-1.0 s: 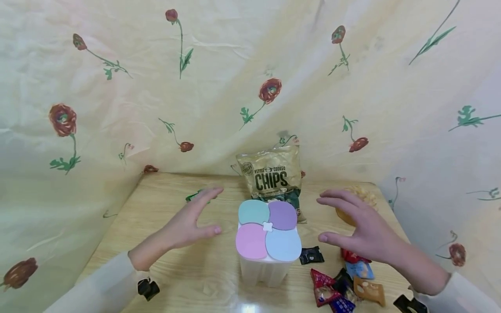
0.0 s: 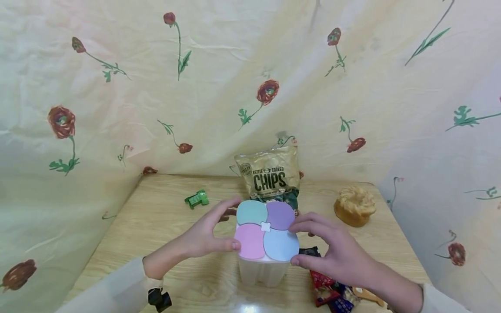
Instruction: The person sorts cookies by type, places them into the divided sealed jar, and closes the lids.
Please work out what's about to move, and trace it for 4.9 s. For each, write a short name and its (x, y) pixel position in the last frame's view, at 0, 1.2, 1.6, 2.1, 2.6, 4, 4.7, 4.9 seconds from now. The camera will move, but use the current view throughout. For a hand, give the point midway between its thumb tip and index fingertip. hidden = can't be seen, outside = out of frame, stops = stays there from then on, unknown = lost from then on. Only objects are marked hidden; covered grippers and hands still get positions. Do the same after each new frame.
light blue jar lid flap: (281, 245) (281, 245) (281, 245) (282, 242) (281, 233) (278, 224) stops
left hand: (250, 219) (250, 220) (252, 220) (252, 223) (258, 227) (274, 238) stops
right hand: (298, 247) (296, 250) (298, 251) (303, 247) (302, 230) (306, 218) (351, 234) (356, 237)

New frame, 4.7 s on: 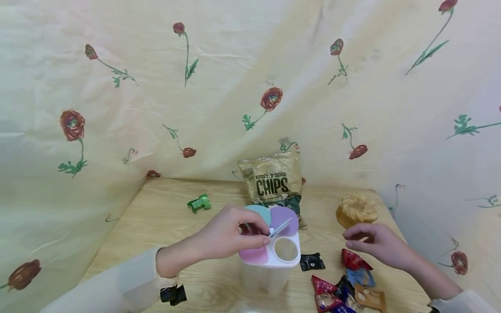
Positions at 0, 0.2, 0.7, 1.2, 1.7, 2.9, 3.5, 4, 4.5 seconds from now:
red cookie packet: (355, 260) (355, 260) (355, 260) (352, 259) (352, 260) (340, 233) (330, 223) (317, 229) (297, 238)
right hand: (353, 239) (359, 243) (362, 249) (361, 255) (361, 258) (354, 233) (348, 224) (336, 226) (320, 241)

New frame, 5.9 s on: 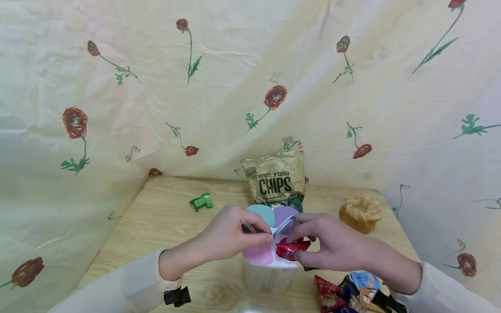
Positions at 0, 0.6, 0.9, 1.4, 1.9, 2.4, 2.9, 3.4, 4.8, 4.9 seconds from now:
right hand: (299, 252) (301, 254) (294, 257) (300, 249) (333, 242) (338, 263) (335, 272) (331, 277) stops

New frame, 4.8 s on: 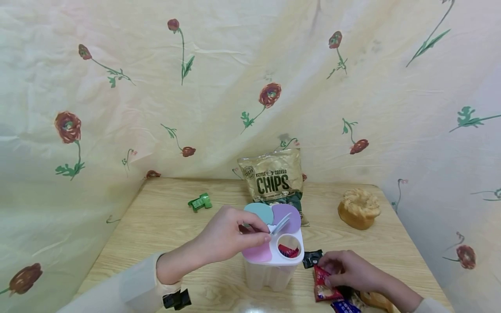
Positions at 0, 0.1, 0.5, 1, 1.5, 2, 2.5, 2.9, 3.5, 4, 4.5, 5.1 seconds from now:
red cookie packet: (326, 285) (326, 283) (326, 274) (329, 256) (332, 236) (313, 227) (291, 232) (289, 236) (290, 242) (288, 243) (291, 243) (292, 244)
right hand: (329, 274) (329, 272) (330, 265) (335, 248) (342, 230) (331, 221) (309, 226) (304, 228) (307, 241) (308, 244) (297, 245) (294, 249)

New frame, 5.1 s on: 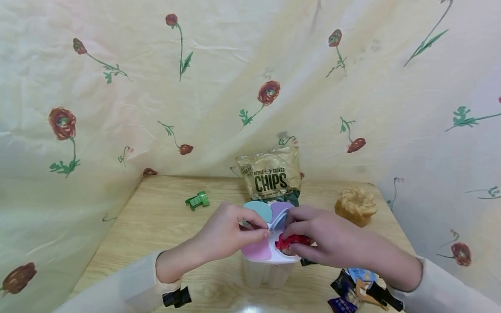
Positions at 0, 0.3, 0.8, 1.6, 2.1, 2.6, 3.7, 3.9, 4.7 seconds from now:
right hand: (293, 248) (289, 250) (302, 243) (294, 247) (305, 241) (339, 240) (351, 270) (350, 274) (349, 280)

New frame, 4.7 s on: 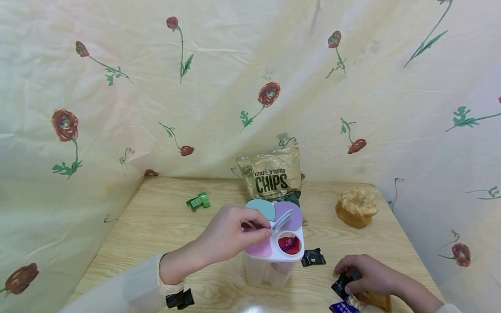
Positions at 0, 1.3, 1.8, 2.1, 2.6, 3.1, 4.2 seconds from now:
dark blue cookie packet: (345, 306) (345, 303) (336, 299) (332, 295) (325, 281) (328, 259) (312, 224)
right hand: (349, 281) (350, 288) (344, 281) (342, 279) (347, 278) (352, 264) (333, 234)

